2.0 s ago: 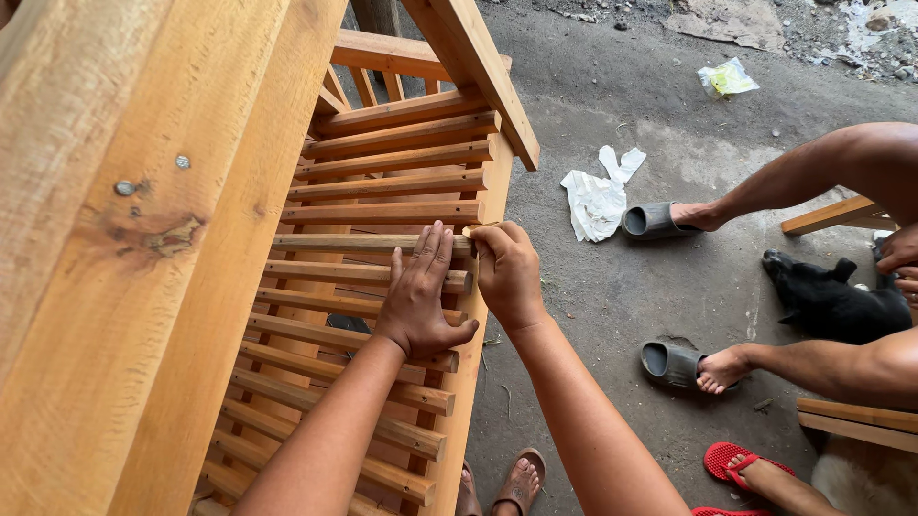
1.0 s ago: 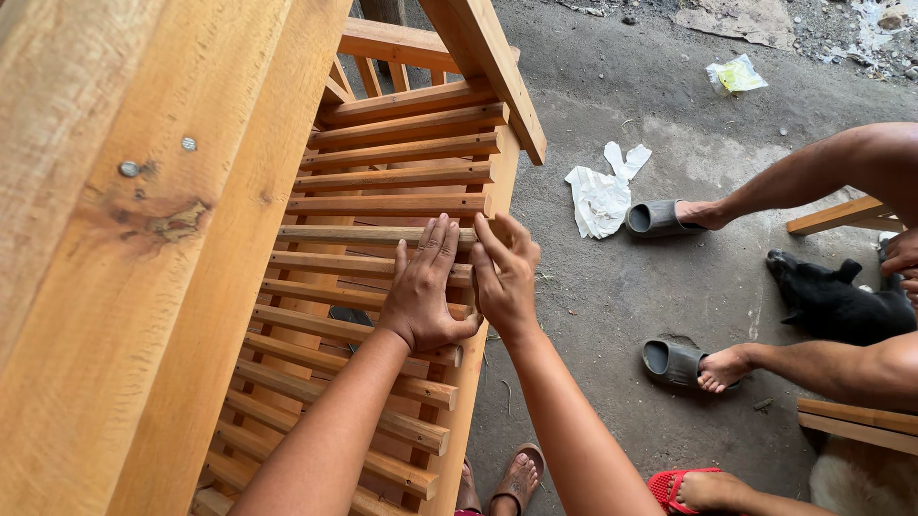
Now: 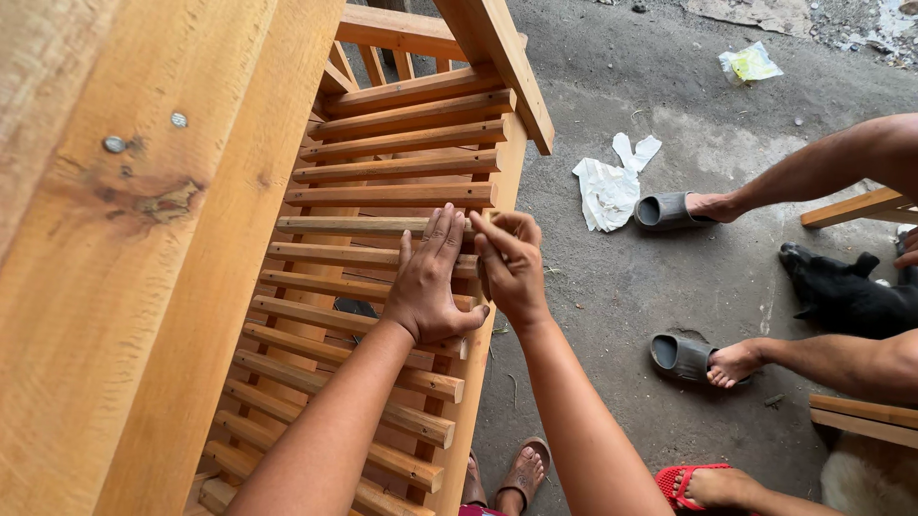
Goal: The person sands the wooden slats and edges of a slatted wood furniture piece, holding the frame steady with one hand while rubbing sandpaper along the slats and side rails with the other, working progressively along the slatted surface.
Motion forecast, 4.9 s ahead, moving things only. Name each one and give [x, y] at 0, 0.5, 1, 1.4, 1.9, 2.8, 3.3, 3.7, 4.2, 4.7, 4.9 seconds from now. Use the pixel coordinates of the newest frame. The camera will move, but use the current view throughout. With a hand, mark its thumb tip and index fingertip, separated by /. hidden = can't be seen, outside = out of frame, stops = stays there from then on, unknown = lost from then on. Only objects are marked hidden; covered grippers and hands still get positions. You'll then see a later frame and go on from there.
right hand: [477, 244]/[472, 220] [499, 239]/[497, 220] [488, 230]/[489, 221] [485, 228]/[491, 224] [490, 227]/[489, 234] [492, 221]/[493, 227] [486, 221]/[490, 226] [499, 226]/[496, 229] [491, 224]/[490, 232] [498, 214]/[495, 222] [492, 231]/[490, 238]

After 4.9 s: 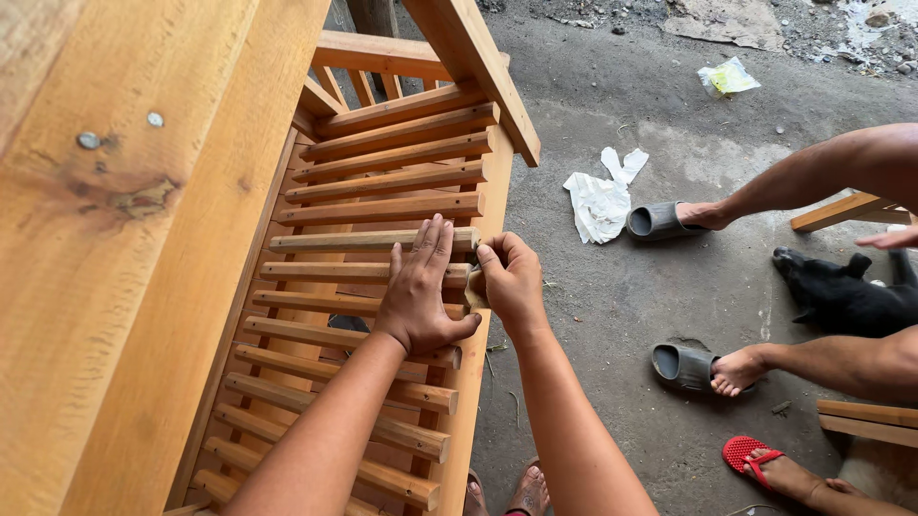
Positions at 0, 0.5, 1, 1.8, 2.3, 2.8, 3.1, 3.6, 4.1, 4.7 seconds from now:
folded piece of sandpaper: [476, 282] [454, 280] [452, 277] [484, 287] [488, 277] [482, 268] [500, 290] [485, 261] [476, 282] [475, 283]
right hand: [483, 245]/[481, 252] [476, 241]/[481, 250] [476, 243]/[480, 240] [493, 258]/[496, 256] [487, 258]/[483, 251] [479, 250]/[477, 243] [497, 256]/[501, 256] [489, 235]/[488, 231] [485, 266]/[482, 258] [484, 268]/[479, 260]

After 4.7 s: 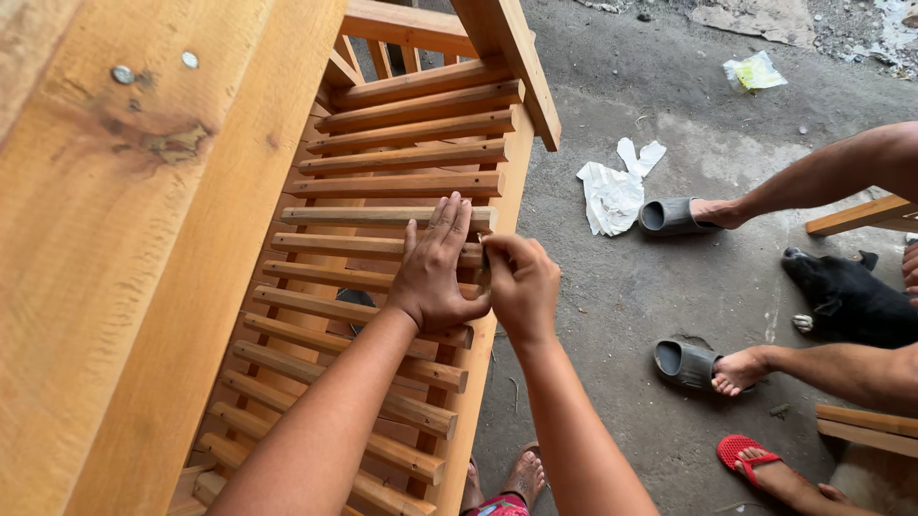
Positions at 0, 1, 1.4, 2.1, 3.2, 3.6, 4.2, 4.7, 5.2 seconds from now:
folded piece of sandpaper: [485, 267] [485, 271] [491, 271] [511, 296] [499, 265] [495, 280] [500, 278] [493, 275] [487, 315]
left hand: [493, 296]/[464, 199] [492, 296]/[466, 197] [492, 298]/[468, 197] [495, 301]/[469, 197] [502, 296]/[470, 200] [499, 288]/[471, 201] [475, 258]/[473, 199] stops
right hand: [494, 252]/[490, 244] [487, 259]/[484, 254] [495, 277]/[492, 271] [514, 267]/[507, 262] [504, 261]/[509, 242] [503, 261]/[502, 257] [504, 254]/[504, 251] [505, 254]/[501, 250] [498, 292]/[495, 286]

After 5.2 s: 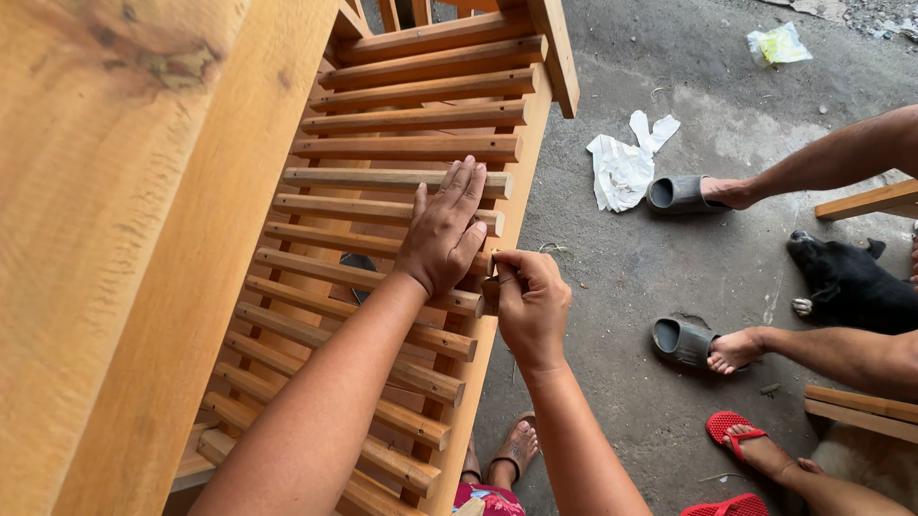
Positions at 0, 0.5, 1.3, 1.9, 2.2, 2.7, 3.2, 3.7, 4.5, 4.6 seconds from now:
folded piece of sandpaper: [491, 285] [489, 271] [490, 271] [503, 310] [494, 301] [489, 307] [491, 286] [491, 287] [503, 290] [501, 290]
right hand: [502, 262]/[500, 256] [499, 260]/[497, 252] [492, 293]/[482, 278] [513, 290]/[507, 279] [499, 271]/[497, 268] [499, 270]/[498, 268] [501, 264]/[501, 261] [498, 270]/[498, 265] [519, 269]/[514, 263] [513, 270]/[508, 260]

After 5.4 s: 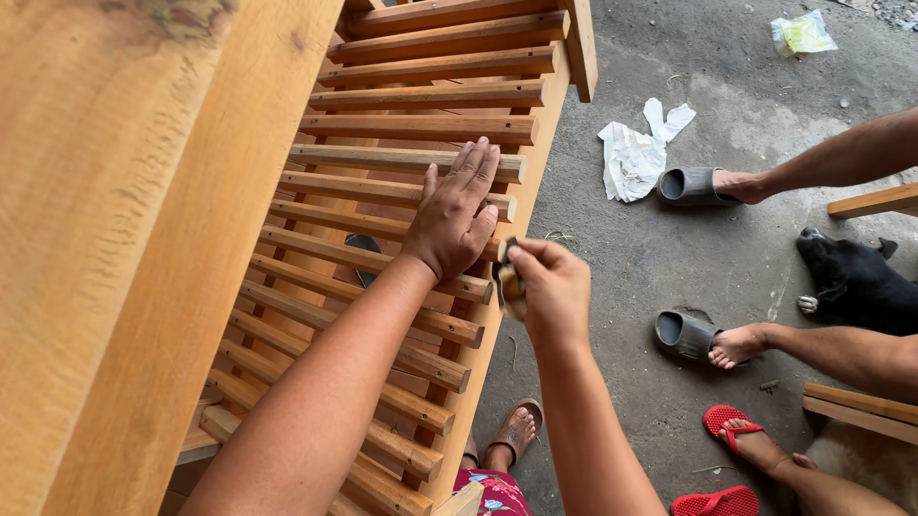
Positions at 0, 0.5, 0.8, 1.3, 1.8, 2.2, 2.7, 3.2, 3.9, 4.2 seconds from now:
folded piece of sandpaper: [506, 280] [499, 297] [492, 280] [496, 276] [496, 280] [501, 275] [514, 306] [500, 275] [498, 307] [495, 316]
right hand: [512, 246]/[507, 243] [507, 279]/[511, 271] [493, 270]/[494, 265] [495, 273]/[494, 267] [505, 274]/[502, 268] [510, 258]/[511, 256] [509, 283]/[510, 277] [503, 283]/[497, 275] stops

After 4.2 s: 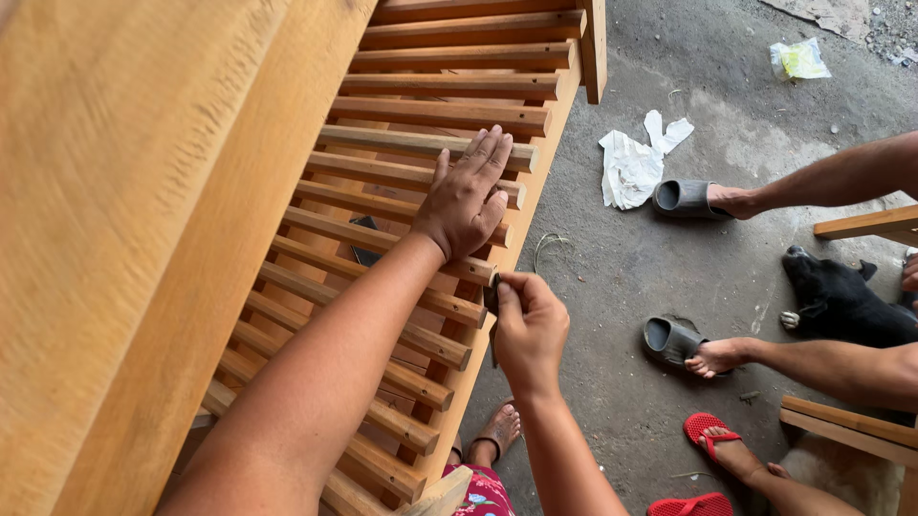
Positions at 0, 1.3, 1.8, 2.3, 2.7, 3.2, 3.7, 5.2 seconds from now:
folded piece of sandpaper: [493, 307] [487, 320] [494, 299] [501, 279] [494, 292] [485, 326] [495, 298] [492, 328]
right hand: [505, 276]/[499, 273] [494, 275]/[491, 269] [493, 278]/[488, 268] [498, 297]/[494, 290] [494, 301]/[489, 294] [497, 279]/[498, 277] [501, 265]/[503, 266] [467, 356]/[488, 301]

